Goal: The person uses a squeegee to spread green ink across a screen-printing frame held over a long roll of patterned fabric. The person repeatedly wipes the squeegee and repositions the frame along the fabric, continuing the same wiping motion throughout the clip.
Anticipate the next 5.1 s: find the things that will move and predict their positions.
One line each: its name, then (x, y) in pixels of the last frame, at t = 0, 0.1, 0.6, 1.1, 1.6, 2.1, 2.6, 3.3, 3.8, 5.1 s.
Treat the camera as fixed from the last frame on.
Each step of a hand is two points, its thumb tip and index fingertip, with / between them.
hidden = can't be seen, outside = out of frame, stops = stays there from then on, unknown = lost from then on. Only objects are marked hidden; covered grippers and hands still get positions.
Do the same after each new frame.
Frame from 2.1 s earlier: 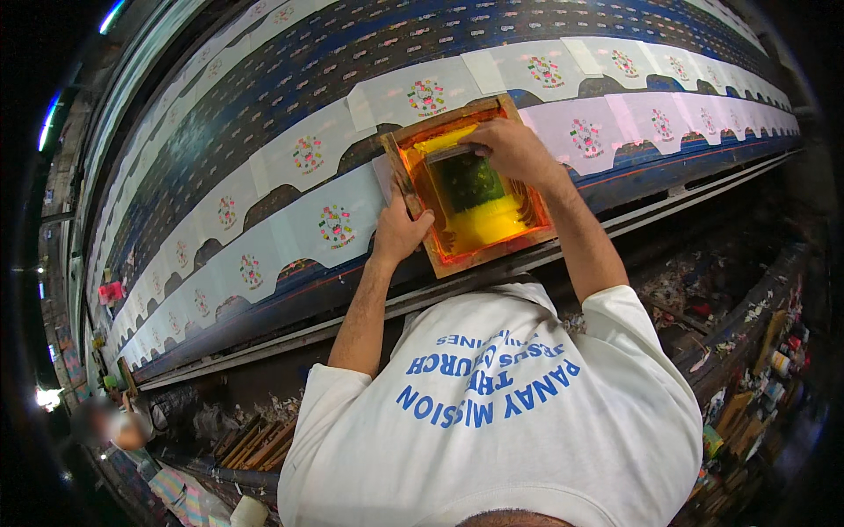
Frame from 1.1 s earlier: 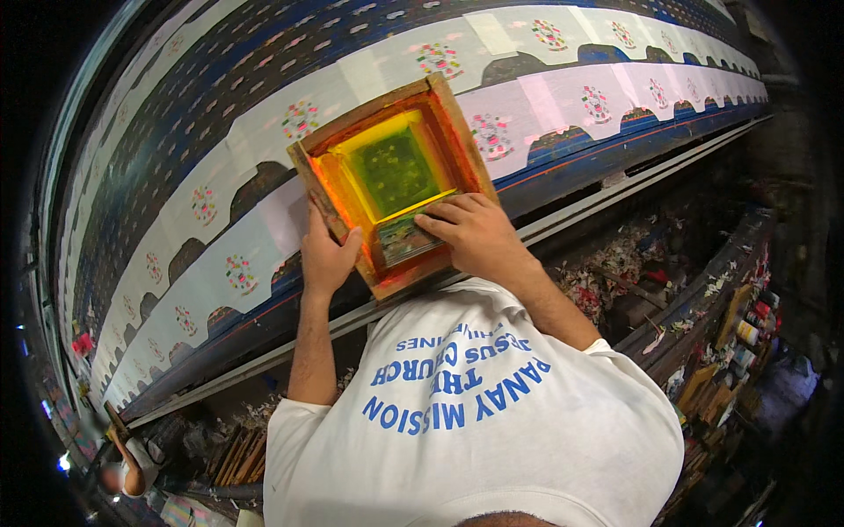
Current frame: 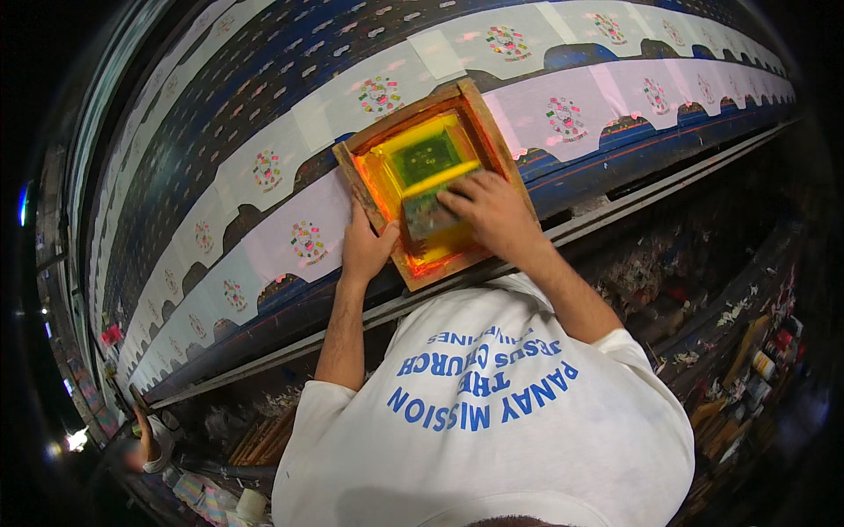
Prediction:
wooden screen-printing frame: (434, 180) (432, 180) (439, 182) (455, 166) (559, 131) (547, 136) (557, 134) (562, 131) (626, 109) (639, 108)
ink-stained squeegee: (440, 207) (429, 174) (428, 161) (475, 214) (581, 172) (586, 176) (540, 95) (580, 177) (647, 151) (644, 89)
left hand: (393, 224)/(361, 185) (397, 219)/(363, 179) (398, 219)/(362, 181) (413, 211)/(372, 171) (515, 168)/(475, 125) (516, 171)/(472, 129) (522, 163)/(478, 122) (521, 161)/(476, 122) (595, 136)/(552, 94) (618, 130)/(576, 87)
right hand: (470, 214)/(444, 195) (459, 180)/(436, 163) (455, 161)/(432, 149) (510, 227)/(483, 200) (598, 189)/(587, 163) (603, 188)/(587, 164) (571, 95)/(547, 81) (604, 186)/(586, 164) (664, 169)/(652, 141) (661, 92)/(648, 82)

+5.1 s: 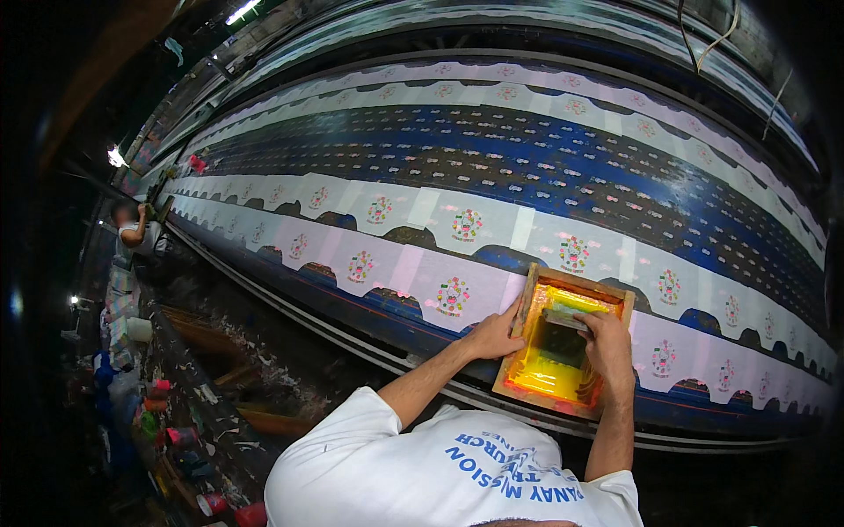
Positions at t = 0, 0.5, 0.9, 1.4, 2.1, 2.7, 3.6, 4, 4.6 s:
wooden screen-printing frame: (564, 340) (569, 342) (566, 339) (601, 347) (650, 366) (644, 366) (652, 368) (694, 374) (715, 382)
ink-stained squeegee: (568, 320) (551, 375) (546, 377) (580, 386) (640, 404) (655, 372) (647, 405) (691, 410) (711, 417)
left hand: (520, 342)/(517, 290) (524, 340)/(521, 292) (524, 340)/(518, 291) (550, 347)/(544, 296) (607, 367)/(601, 320) (612, 373)/(607, 322) (613, 374)/(607, 322) (655, 382)/(654, 332) (686, 390)/(685, 345)
right hand: (587, 333)/(579, 317) (570, 393)/(563, 369) (561, 396)/(557, 374) (587, 409)/(590, 382) (646, 419)/(647, 398) (664, 389)/(662, 369) (656, 423)/(656, 399) (697, 425)/(697, 405) (714, 430)/(717, 412)

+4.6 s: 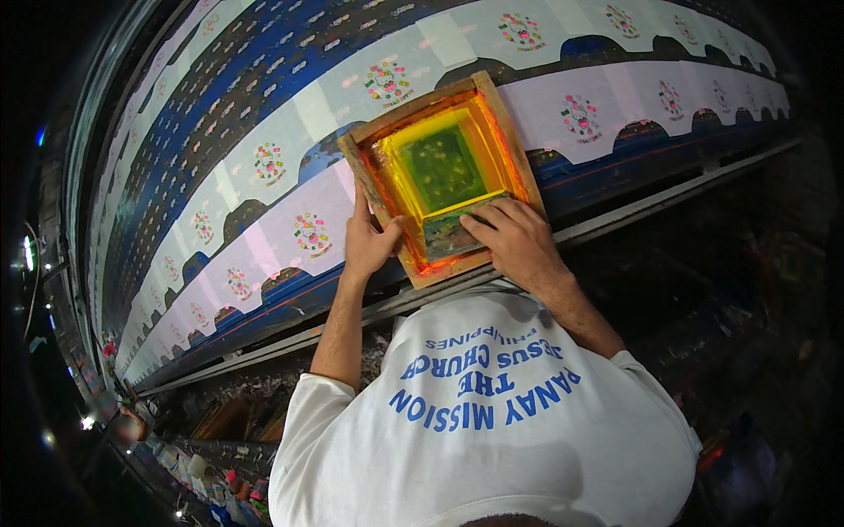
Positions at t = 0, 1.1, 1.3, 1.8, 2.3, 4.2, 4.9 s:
wooden screen-printing frame: (442, 177) (452, 180) (449, 182) (451, 180) (451, 179) (563, 136) (579, 130)
ink-stained squeegee: (463, 229) (425, 153) (410, 141) (463, 243) (437, 130) (603, 193) (560, 86)
left hand: (400, 218)/(360, 174) (410, 214)/(366, 176) (409, 213)/(366, 176) (399, 210)/(373, 176) (400, 211)/(378, 180) (528, 168)/(483, 122) (515, 150)/(492, 145)
right hand: (491, 238)/(466, 218) (467, 146)/(436, 137) (448, 132)/(418, 125) (492, 239)/(465, 231) (480, 123)/(446, 112) (624, 194)/(606, 176) (591, 85)/(566, 73)

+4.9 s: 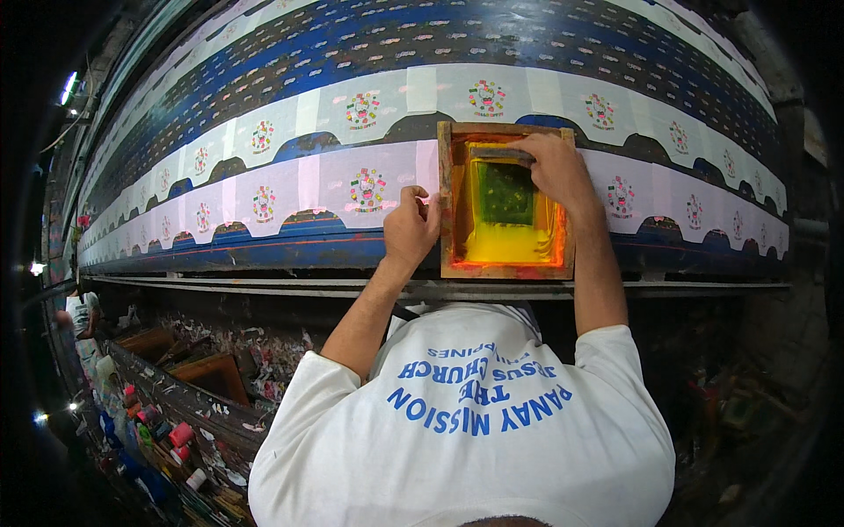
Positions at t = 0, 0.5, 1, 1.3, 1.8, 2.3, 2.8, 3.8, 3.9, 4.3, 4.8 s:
wooden screen-printing frame: (506, 199) (507, 201) (504, 200) (505, 199) (570, 196) (601, 207) (602, 206) (613, 207) (608, 204) (613, 209) (676, 218)
ink-stained squeegee: (501, 154) (504, 245) (502, 242) (502, 247) (570, 245) (612, 251) (613, 227) (619, 235) (618, 236) (617, 241) (679, 251)
left hand: (439, 198)/(421, 188) (454, 200)/(436, 178) (460, 216)/(433, 170) (458, 216)/(431, 166) (522, 217)/(493, 159) (563, 222)/(544, 166) (563, 225)/(543, 174) (581, 210)/(556, 177) (581, 215)/(562, 197) (571, 216)/(548, 162) (645, 223)/(629, 175)
right hand: (532, 160)/(511, 145) (533, 250)/(513, 231) (535, 254)/(513, 232) (530, 257)/(511, 237) (594, 256)/(580, 236) (627, 260)/(617, 242) (633, 240)/(621, 223) (643, 248)/(626, 226) (643, 249)/(626, 226) (636, 255)/(625, 235) (689, 264)/(684, 245)

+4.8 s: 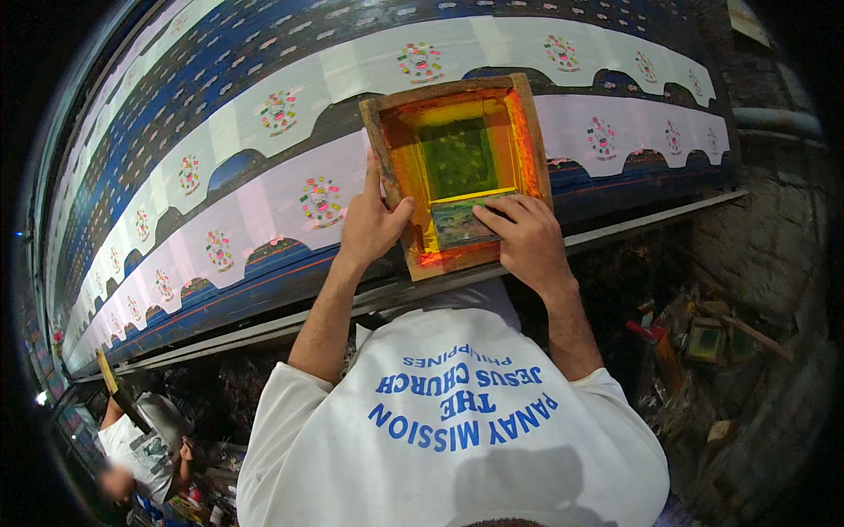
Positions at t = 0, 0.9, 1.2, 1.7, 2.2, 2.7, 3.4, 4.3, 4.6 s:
wooden screen-printing frame: (458, 173) (471, 168) (477, 166) (479, 162) (479, 162) (489, 161) (594, 148) stops
ink-stained squeegee: (472, 220) (461, 148) (456, 118) (492, 215) (499, 212) (502, 223) (606, 200) (593, 144) (591, 114)
left hand: (405, 201)/(363, 150) (418, 194)/(378, 147) (425, 191)/(383, 146) (435, 193)/(389, 152) (439, 189)/(393, 149) (430, 198)/(392, 144) (549, 173)/(524, 117) (550, 173)/(523, 121) (558, 171)/(519, 122)
right hand: (501, 230)/(477, 209) (494, 156)/(471, 141) (494, 124)/(467, 108) (525, 224)/(498, 203) (535, 220)/(504, 200) (535, 227)/(509, 210) (620, 205)/(608, 192) (613, 154)/(599, 136) (612, 117)/(596, 102)

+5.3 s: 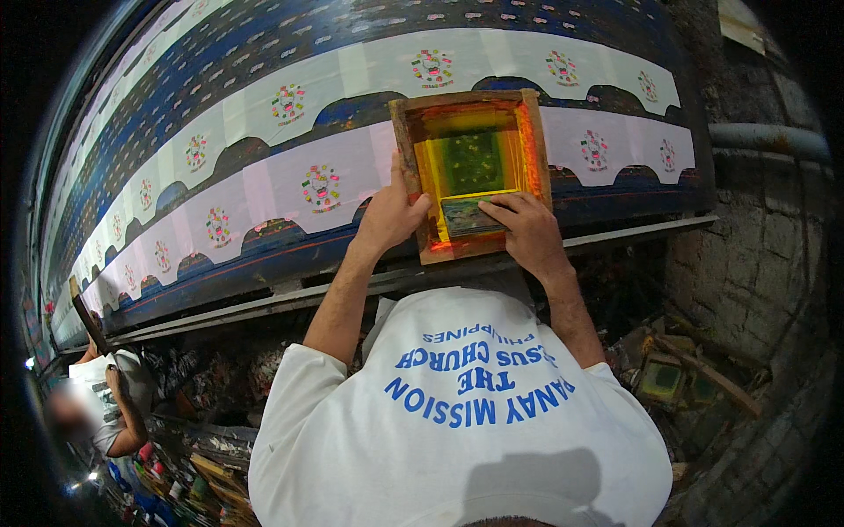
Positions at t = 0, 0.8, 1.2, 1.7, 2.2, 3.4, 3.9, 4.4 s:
wooden screen-printing frame: (471, 174) (576, 158) (573, 162) (578, 163) (583, 165) (659, 164) (647, 162) (651, 163)
ink-stained squeegee: (477, 215) (583, 200) (592, 203) (589, 182) (584, 135) (665, 198) (666, 208) (657, 138)
left hand: (425, 197)/(387, 151) (530, 181)/(502, 130) (538, 184)/(517, 133) (541, 183)/(522, 132) (544, 184)/(520, 136) (629, 179)/(615, 132) stops
right hand: (506, 223)/(486, 204) (600, 214)/(589, 192) (606, 213)/(596, 195) (605, 194)/(594, 176) (606, 147)/(589, 131) (674, 208)/(669, 193) (675, 215)/(668, 201) (672, 146)/(661, 130)

